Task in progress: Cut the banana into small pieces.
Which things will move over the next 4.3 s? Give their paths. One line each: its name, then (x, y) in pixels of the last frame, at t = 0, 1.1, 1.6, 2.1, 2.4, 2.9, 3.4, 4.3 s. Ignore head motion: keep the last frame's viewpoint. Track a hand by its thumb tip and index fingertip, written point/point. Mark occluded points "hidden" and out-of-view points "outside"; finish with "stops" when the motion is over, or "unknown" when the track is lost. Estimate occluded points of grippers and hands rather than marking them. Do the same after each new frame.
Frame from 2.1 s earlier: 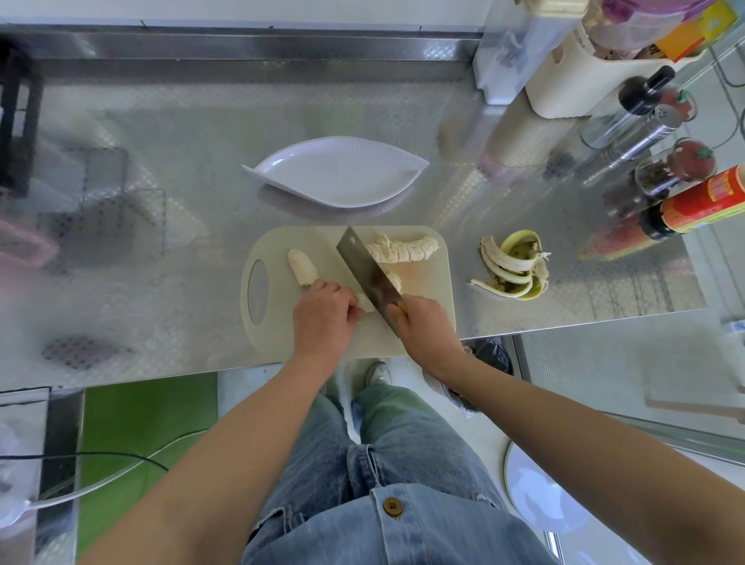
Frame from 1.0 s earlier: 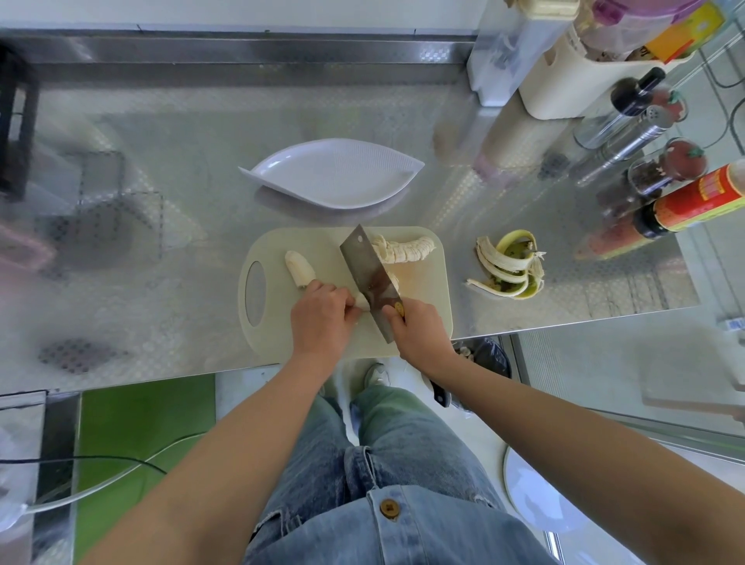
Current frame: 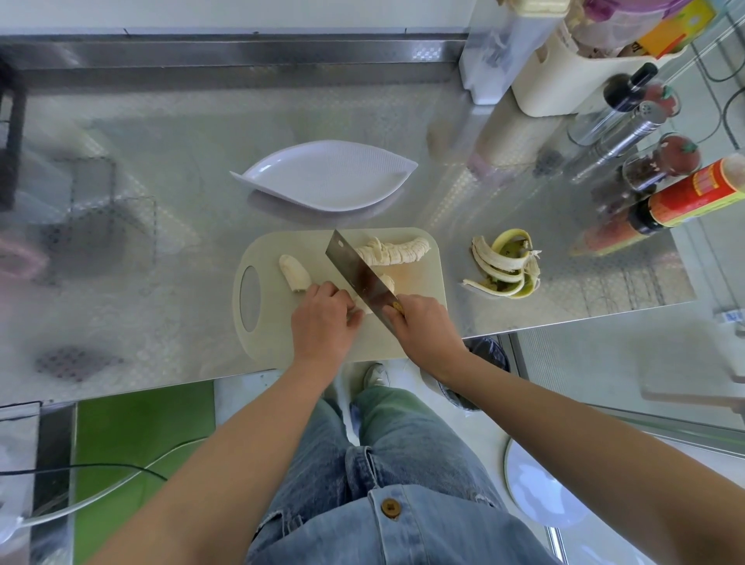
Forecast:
peeled banana section: (361, 304) (361, 303) (360, 303) (362, 303) (373, 290) (366, 298) (374, 291) (376, 289)

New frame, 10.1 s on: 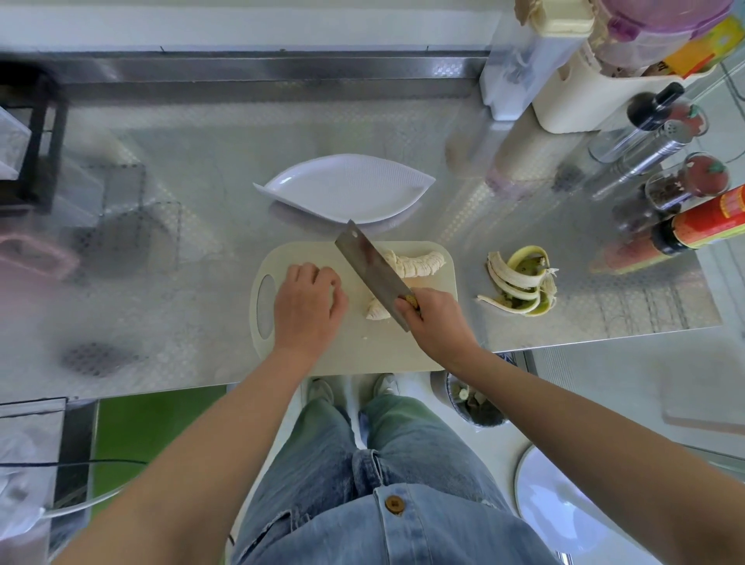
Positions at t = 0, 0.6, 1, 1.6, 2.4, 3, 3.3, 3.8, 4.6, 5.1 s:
steel cleaver with yellow handle: (380, 276) (354, 288) (346, 287) (344, 287) (345, 292) (344, 291) (347, 296) (343, 290) stops
left hand: (337, 290)/(331, 287) (329, 321)/(313, 313) (334, 321)/(319, 317) stops
right hand: (399, 298)/(408, 318) (377, 309)/(391, 328) (370, 304)/(385, 327) (366, 308)/(381, 325) (369, 316)/(382, 332) (367, 309)/(380, 325) (371, 316)/(384, 333) (366, 309)/(378, 322) (362, 309)/(376, 323) (362, 315)/(377, 330)

